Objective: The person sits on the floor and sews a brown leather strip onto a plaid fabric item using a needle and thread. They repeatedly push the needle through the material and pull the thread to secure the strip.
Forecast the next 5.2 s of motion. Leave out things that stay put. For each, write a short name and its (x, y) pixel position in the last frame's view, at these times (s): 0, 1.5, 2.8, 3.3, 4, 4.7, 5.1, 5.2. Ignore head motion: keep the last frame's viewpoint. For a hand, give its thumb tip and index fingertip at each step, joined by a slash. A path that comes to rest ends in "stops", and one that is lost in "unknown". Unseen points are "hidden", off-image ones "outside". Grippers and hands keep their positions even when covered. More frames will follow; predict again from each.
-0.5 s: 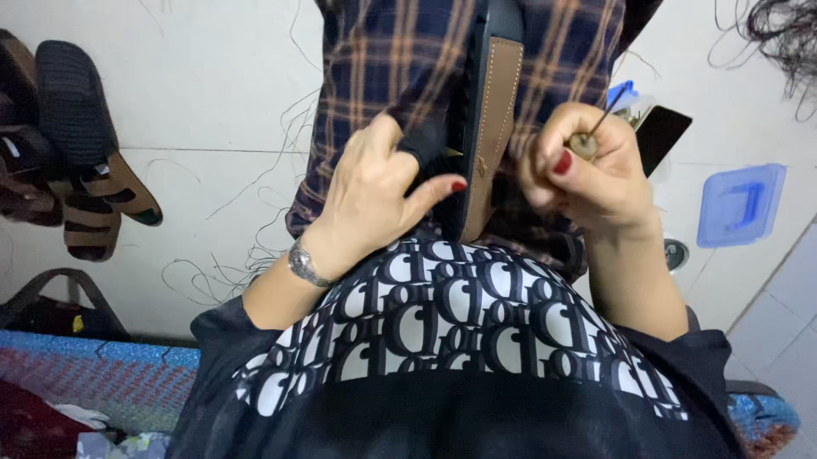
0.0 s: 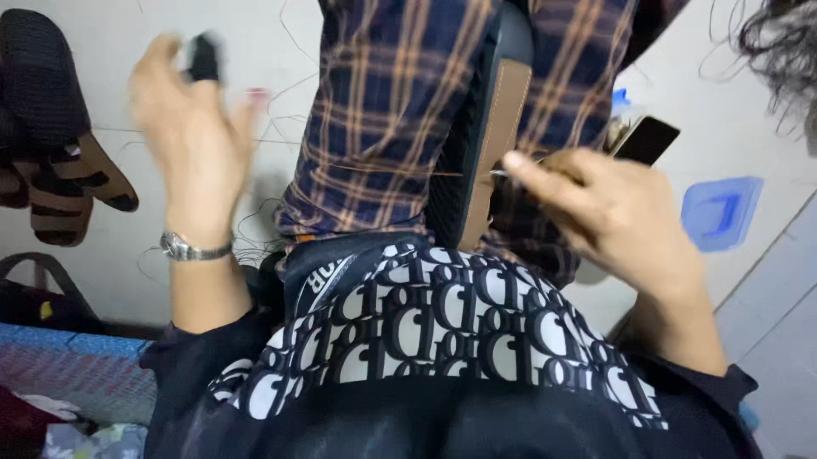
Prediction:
black-soled sandal with brown leather strip: (485, 138) (489, 110) (491, 131) (491, 131) (491, 131) (492, 130) (480, 129) (478, 130)
stitching awl with wooden handle: (543, 172) hidden (554, 205) (585, 176) (673, 102) (539, 156) (516, 163) (524, 168)
tan sewing thread: (437, 173) (454, 146) (475, 161) (498, 153) (499, 159) (486, 156) (511, 145) (503, 136)
left hand: (269, 99)/(224, 83) (473, 208)/(435, 171) (449, 192)/(431, 135) (413, 168)/(371, 162) (399, 235)/(419, 233) (477, 216)/(422, 135) (458, 228)/(442, 123) (455, 227)/(461, 103)
right hand: (566, 168)/(519, 153) (524, 170)/(494, 143) (557, 186)/(531, 184) (579, 181)/(573, 132) (621, 78)/(652, 53) (556, 169)/(504, 141) (518, 177)/(486, 145) (499, 175)/(486, 147)

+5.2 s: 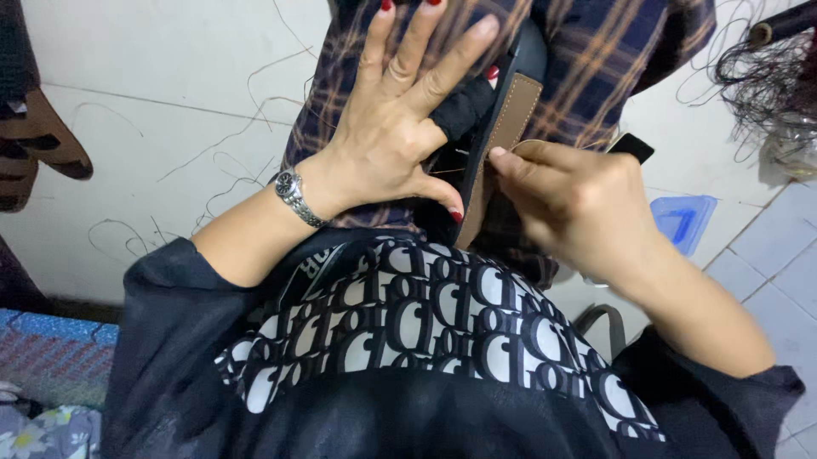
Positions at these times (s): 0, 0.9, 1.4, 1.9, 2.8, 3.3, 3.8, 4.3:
black-soled sandal with brown leather strip: (499, 138) (511, 149) (511, 149) (511, 149) (511, 149) (503, 146) (484, 144) (496, 151)
stitching awl with wooden handle: (533, 178) (606, 240) (581, 197) (601, 196) (636, 194) (548, 163) (515, 166) (547, 168)
tan sewing thread: (517, 145) (499, 162) (509, 164) (496, 171) (493, 153) (497, 162) (485, 153) (472, 163)
left hand: (464, 232)/(474, 107) (478, 214)/(435, 140) (472, 204)/(455, 130) (292, 98)/(257, 68) (211, 68)/(192, 53) (474, 209)/(422, 136) (467, 228)/(474, 96) (485, 222)/(463, 115)
right hand: (509, 183)/(499, 154) (568, 237)/(566, 190) (582, 173)/(566, 163) (758, 205)/(786, 128) (622, 152)/(601, 123) (553, 178)/(518, 146) (516, 169)/(524, 158) (551, 181)/(514, 151)

